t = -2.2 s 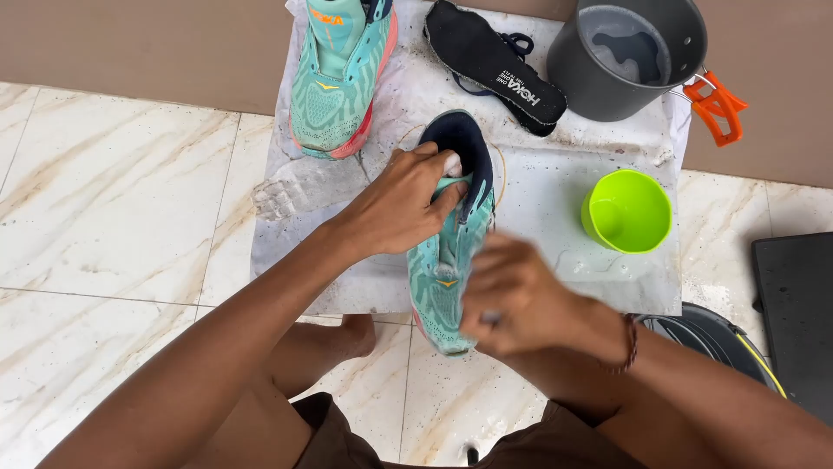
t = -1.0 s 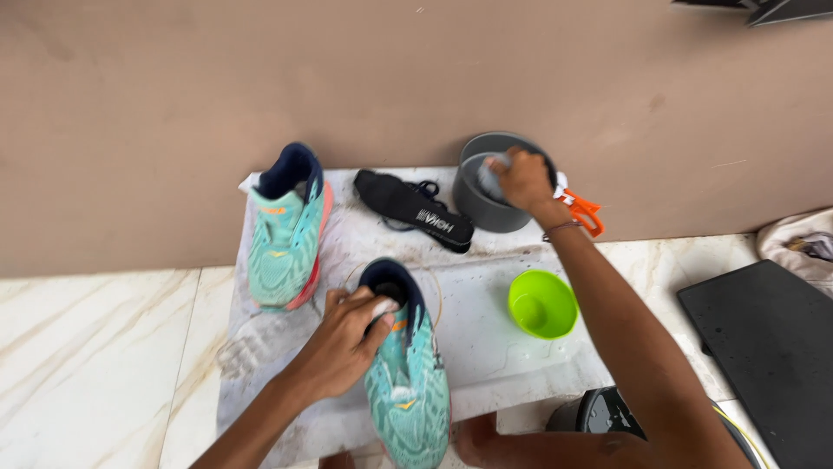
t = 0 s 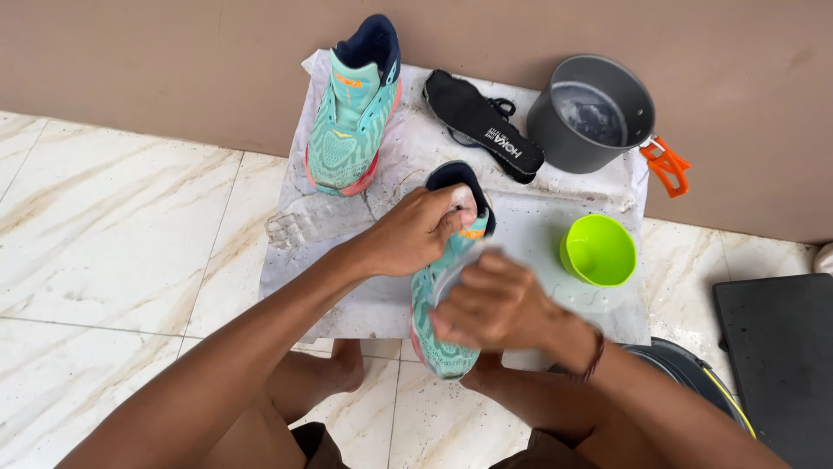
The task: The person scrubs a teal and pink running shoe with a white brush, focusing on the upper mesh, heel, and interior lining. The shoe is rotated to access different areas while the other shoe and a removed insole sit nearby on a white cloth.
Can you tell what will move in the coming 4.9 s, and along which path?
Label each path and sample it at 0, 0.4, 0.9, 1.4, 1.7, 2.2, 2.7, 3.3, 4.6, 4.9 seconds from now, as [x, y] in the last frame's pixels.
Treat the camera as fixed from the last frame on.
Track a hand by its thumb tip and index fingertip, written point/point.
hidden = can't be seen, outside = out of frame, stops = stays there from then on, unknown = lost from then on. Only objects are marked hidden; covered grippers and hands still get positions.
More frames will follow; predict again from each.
white scrub brush with grey handle: [458, 274] [460, 241] [468, 221] [446, 286] [461, 264] [455, 313] [477, 285] [480, 335] [501, 315] [494, 324]
left hand: [473, 208]/[463, 223] [471, 205]/[466, 229] [463, 188]/[462, 239] [448, 183]/[442, 247] [464, 204]/[452, 236] [457, 246]/[460, 226] [467, 238]/[453, 246] [464, 233]/[460, 244] [464, 238]/[481, 215] [463, 237]/[478, 218]
right hand: [425, 303]/[458, 316] [427, 272]/[463, 295] [435, 236]/[473, 263] [413, 336]/[449, 347] [432, 306]/[462, 326] [433, 356]/[464, 367] [454, 318]/[481, 323] [459, 367]/[483, 376] [490, 314]/[521, 333] [487, 330]/[514, 347]

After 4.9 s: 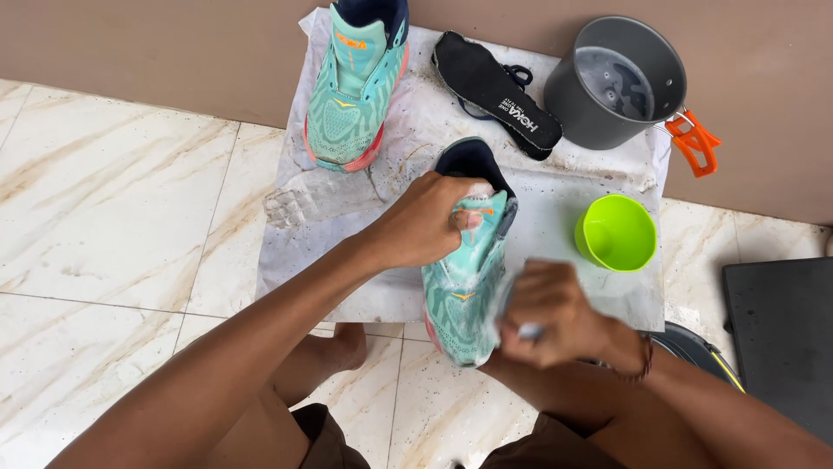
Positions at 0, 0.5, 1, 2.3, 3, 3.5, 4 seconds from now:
teal and pink running shoe: [469, 255] [466, 254] [463, 257] [479, 250] [482, 238] [479, 244] [479, 256]
white scrub brush with grey handle: [505, 310] [493, 353] [509, 305] [447, 303] [476, 261] [462, 275] [534, 246]
left hand: [473, 216]/[489, 196] [472, 207]/[470, 218] [473, 209]/[464, 221] [505, 206]/[521, 188] [493, 205]/[504, 203] stops
right hand: [497, 316]/[526, 333] [482, 378]/[514, 391] [490, 317]/[522, 326] [436, 337]/[446, 360] [443, 273]/[471, 303] [426, 295]/[454, 320] [512, 238]/[541, 273]

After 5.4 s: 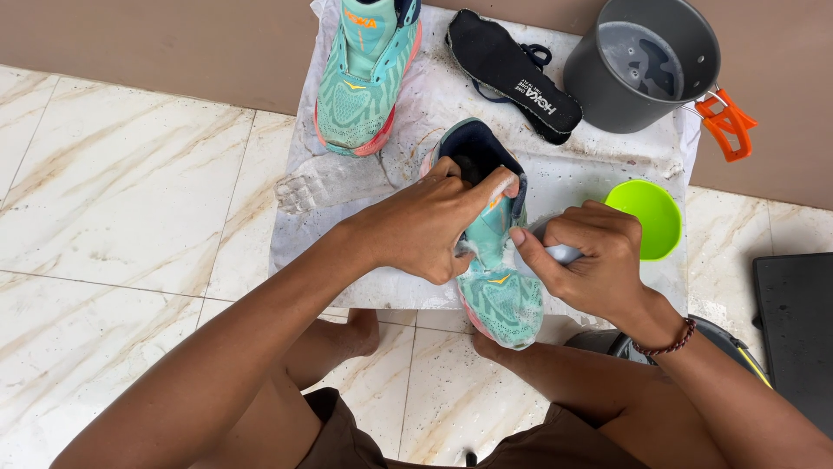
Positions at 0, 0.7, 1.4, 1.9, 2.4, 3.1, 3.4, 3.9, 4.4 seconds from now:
teal and pink running shoe: [488, 238] [489, 238] [488, 235] [485, 238] [486, 233] [483, 240] [475, 244] [471, 247] [476, 239]
white scrub brush with grey handle: [549, 245] [552, 244] [493, 278] [498, 276] [492, 262] [483, 285] [501, 243] [490, 263] [534, 214]
left hand: [467, 264]/[518, 183] [464, 265]/[514, 193] [487, 236]/[513, 177] [491, 237]/[514, 179] [481, 235]/[501, 179] [496, 215]/[519, 163] [497, 204]/[514, 157] [502, 216]/[492, 149] [467, 214]/[490, 140]
right hand: [519, 225]/[556, 262] [519, 226]/[556, 262] [469, 318]/[486, 285] [474, 312]/[482, 279] [479, 303]/[469, 281] [464, 324]/[488, 326] [476, 283]/[498, 307] [484, 303]/[506, 317] [525, 233]/[546, 269]

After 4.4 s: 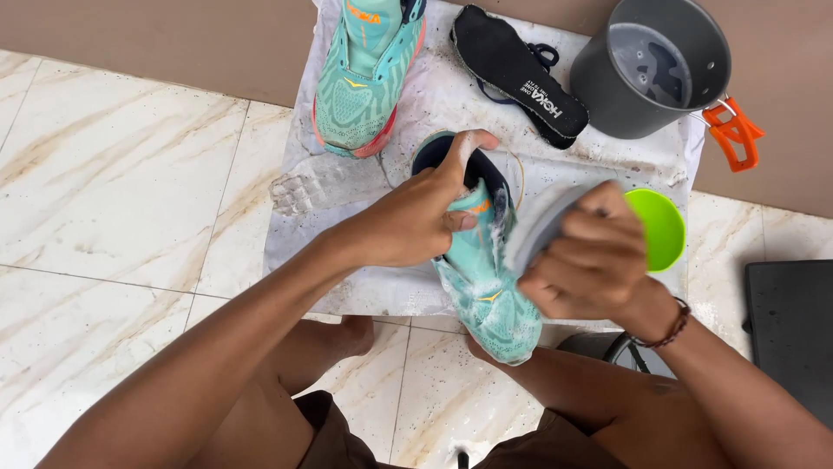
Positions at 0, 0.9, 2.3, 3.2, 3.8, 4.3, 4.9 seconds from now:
teal and pink running shoe: [479, 250] [471, 262] [461, 227] [455, 218] [483, 209] [488, 215] [491, 223]
white scrub brush with grey handle: [541, 228] [492, 237] [591, 250] [566, 270] [538, 215] [477, 234] [475, 218]
left hand: [470, 224]/[497, 148] [490, 221]/[518, 182] [457, 200]/[483, 232] [442, 232]/[425, 224] [484, 263]/[470, 232] [482, 278]/[474, 254] [505, 276]/[496, 258]
right hand: [532, 249]/[552, 286] [471, 274]/[514, 298] [608, 222]/[643, 277] [573, 223]/[608, 286] [526, 174]/[561, 213] [444, 211]/[469, 237] [459, 190]/[486, 218]

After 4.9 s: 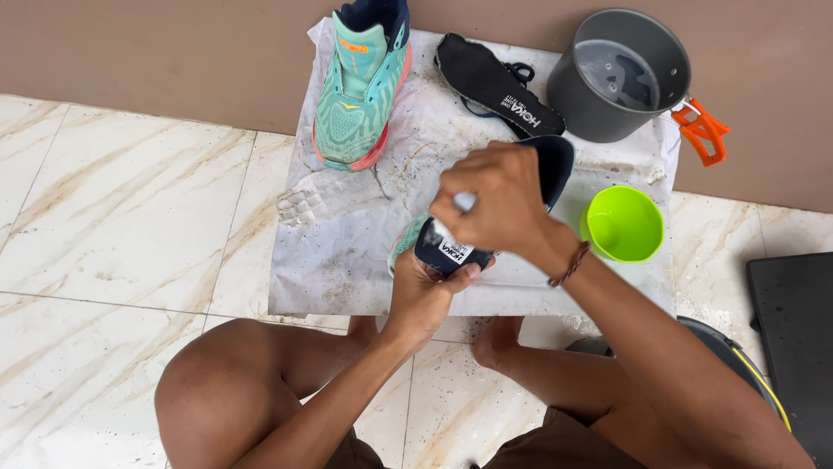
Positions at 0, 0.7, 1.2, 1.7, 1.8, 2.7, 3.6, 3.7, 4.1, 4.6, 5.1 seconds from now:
teal and pink running shoe: [475, 219] [472, 216] [478, 205] [480, 206] [481, 208] [494, 194] [494, 202] [489, 206] [474, 210] [469, 219] [473, 205]
white scrub brush with grey handle: [456, 211] [471, 216] [484, 241] [459, 262] [468, 255] [433, 246] [443, 235] [453, 228] [495, 217] [514, 191] [562, 191]
left hand: [491, 268]/[482, 251] [489, 268]/[475, 247] [437, 259]/[431, 242] [430, 232]/[442, 228] [430, 241]/[448, 238] [419, 231]/[443, 233] [423, 229]/[450, 227] [423, 224]/[443, 226] [406, 232]/[431, 237] [409, 214]/[430, 236] [522, 239]/[510, 202]
right hand: [439, 186]/[465, 210] [457, 194]/[481, 213] [467, 226]/[494, 252] [446, 267]/[467, 295] [454, 267]/[479, 293] [413, 252]/[454, 279] [418, 229]/[466, 252] [435, 215]/[478, 239] [477, 207]/[512, 235] [516, 162]/[546, 189] [561, 158]/[593, 188]

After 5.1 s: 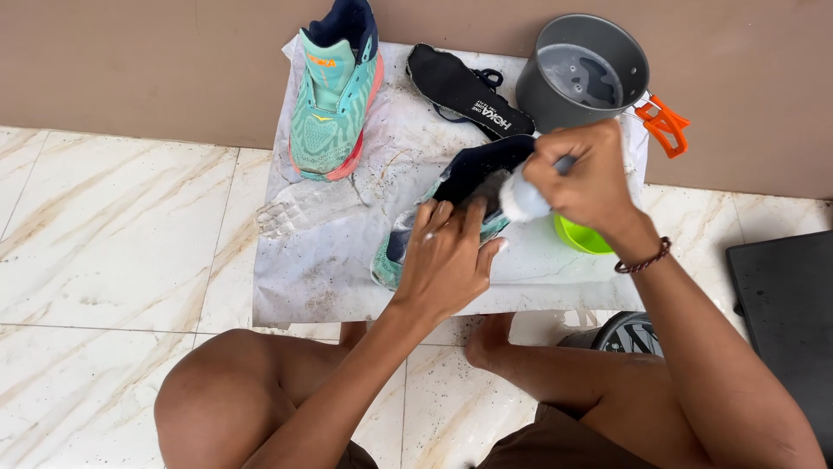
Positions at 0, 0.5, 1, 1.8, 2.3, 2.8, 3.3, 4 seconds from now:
teal and pink running shoe: [449, 208] [437, 221] [442, 228] [445, 229] [449, 234] [447, 243] [444, 240] [438, 241]
white scrub brush with grey handle: [531, 190] [507, 207] [495, 209] [524, 194] [535, 190] [523, 209] [528, 217] [488, 246]
left hand: [498, 239]/[484, 204] [453, 246]/[465, 246] [454, 254]/[458, 244] [460, 254]/[462, 241] [466, 260]/[470, 248] [466, 271]/[504, 254] [449, 272]/[476, 266] [457, 271]/[465, 288]
right hand: [528, 160]/[559, 186] [495, 190]/[530, 219] [488, 199]/[517, 236] [513, 191]/[547, 224] [525, 182]/[555, 213] [512, 186]/[533, 209] [498, 240]/[523, 234] [454, 259]/[499, 260]

